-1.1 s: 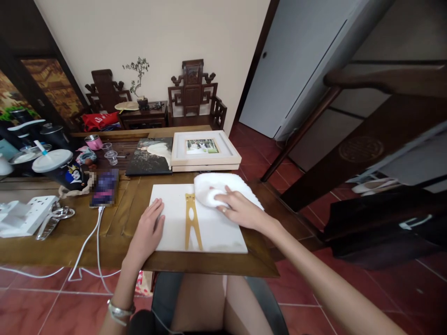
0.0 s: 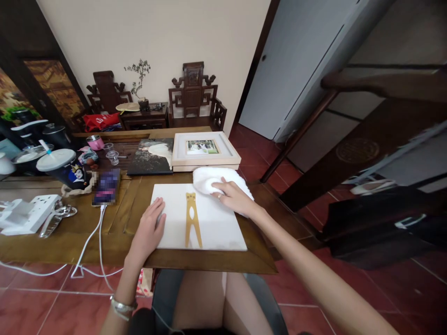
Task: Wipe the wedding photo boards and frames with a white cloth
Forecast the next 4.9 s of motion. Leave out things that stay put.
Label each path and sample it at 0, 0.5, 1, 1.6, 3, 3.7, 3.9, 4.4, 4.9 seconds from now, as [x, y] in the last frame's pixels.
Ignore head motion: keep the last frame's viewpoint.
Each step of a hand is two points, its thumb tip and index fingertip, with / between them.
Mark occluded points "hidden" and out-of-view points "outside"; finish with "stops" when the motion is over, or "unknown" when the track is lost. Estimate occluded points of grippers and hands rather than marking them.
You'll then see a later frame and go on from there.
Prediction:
white fluffy cloth: [220, 182] [249, 254] [207, 197] [201, 190] [194, 237] [179, 183] [217, 182] [236, 223] [230, 203]
right hand: [214, 192]/[214, 200] [270, 299]/[252, 307] [195, 217]/[184, 213] [191, 213]/[180, 210] [186, 282]/[177, 271] [172, 193]/[167, 197] [206, 192]/[201, 197] [238, 245]/[227, 251] [223, 225]/[213, 227]

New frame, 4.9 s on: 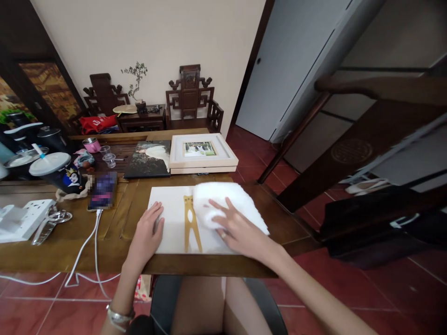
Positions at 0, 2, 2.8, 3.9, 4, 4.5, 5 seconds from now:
white fluffy cloth: [228, 206] [163, 186] [204, 186] [195, 227] [186, 204] [193, 250] [227, 203]
left hand: [164, 218]/[167, 208] [164, 218]/[169, 209] [163, 218]/[167, 208] [141, 210]/[147, 195] [142, 211]/[146, 194] [141, 209]/[155, 199] [163, 218]/[166, 207]
right hand: [221, 229]/[211, 231] [154, 198]/[151, 203] [190, 196]/[186, 201] [181, 257]/[173, 257] [172, 230]/[165, 227] [188, 291]/[176, 290] [222, 226]/[212, 228]

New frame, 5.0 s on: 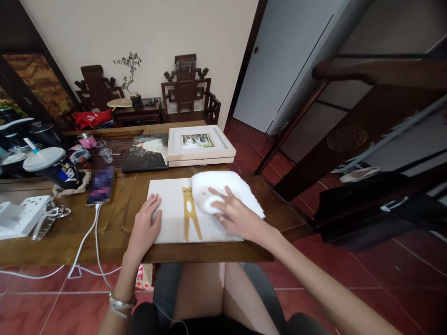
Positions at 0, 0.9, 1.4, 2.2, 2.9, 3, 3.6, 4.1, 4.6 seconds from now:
white fluffy cloth: [225, 193] [217, 174] [248, 243] [244, 240] [240, 237] [233, 225] [200, 218] [182, 182] [192, 229]
left hand: [162, 210]/[164, 199] [161, 210]/[164, 199] [161, 210]/[165, 200] [161, 209]/[164, 199] [161, 210]/[165, 200] [161, 210]/[165, 200] [161, 210]/[164, 200] [154, 205]/[155, 191] [144, 201]/[155, 191]
right hand: [220, 215]/[211, 217] [209, 182]/[210, 188] [260, 282]/[242, 288] unknown

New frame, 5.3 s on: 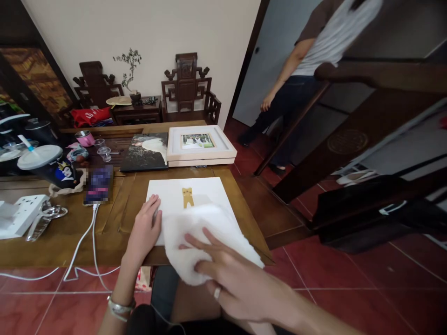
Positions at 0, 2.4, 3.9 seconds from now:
white fluffy cloth: [208, 242] hidden [210, 217]
white wedding photo board with yellow stand: [192, 210] [180, 228] [145, 130]
left hand: [161, 211]/[163, 200] [146, 261]/[146, 238] [143, 164]/[142, 164]

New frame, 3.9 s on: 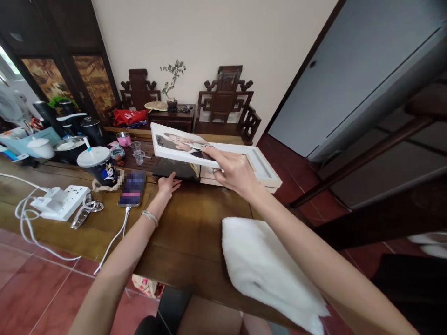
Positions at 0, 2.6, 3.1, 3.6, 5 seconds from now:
white wedding photo board with yellow stand: [192, 147] [179, 163] stops
dark wedding photo board: [177, 168] hidden hidden [166, 248] [221, 227]
right hand: [221, 168]/[202, 151] [173, 181]/[177, 166] [175, 179]/[175, 167] [275, 267]/[282, 291] unknown

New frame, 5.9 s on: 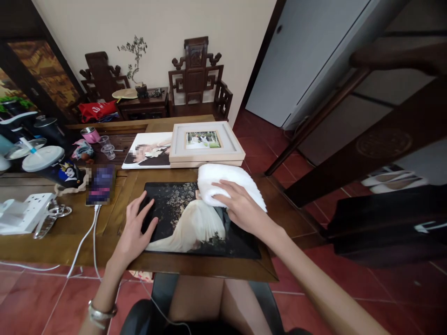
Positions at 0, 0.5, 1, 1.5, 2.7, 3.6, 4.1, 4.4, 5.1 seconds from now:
white fluffy cloth: [229, 188] [235, 217] [231, 203] [231, 204] [221, 176] [222, 176] [245, 247] [223, 180] [241, 242]
right hand: [237, 207]/[212, 200] [249, 245]/[224, 248] [244, 232]/[215, 229] [248, 238]/[215, 231] [230, 198]/[205, 190] [230, 200]/[206, 191] [266, 300]/[231, 299] [234, 208]/[208, 200] [263, 295]/[229, 294]

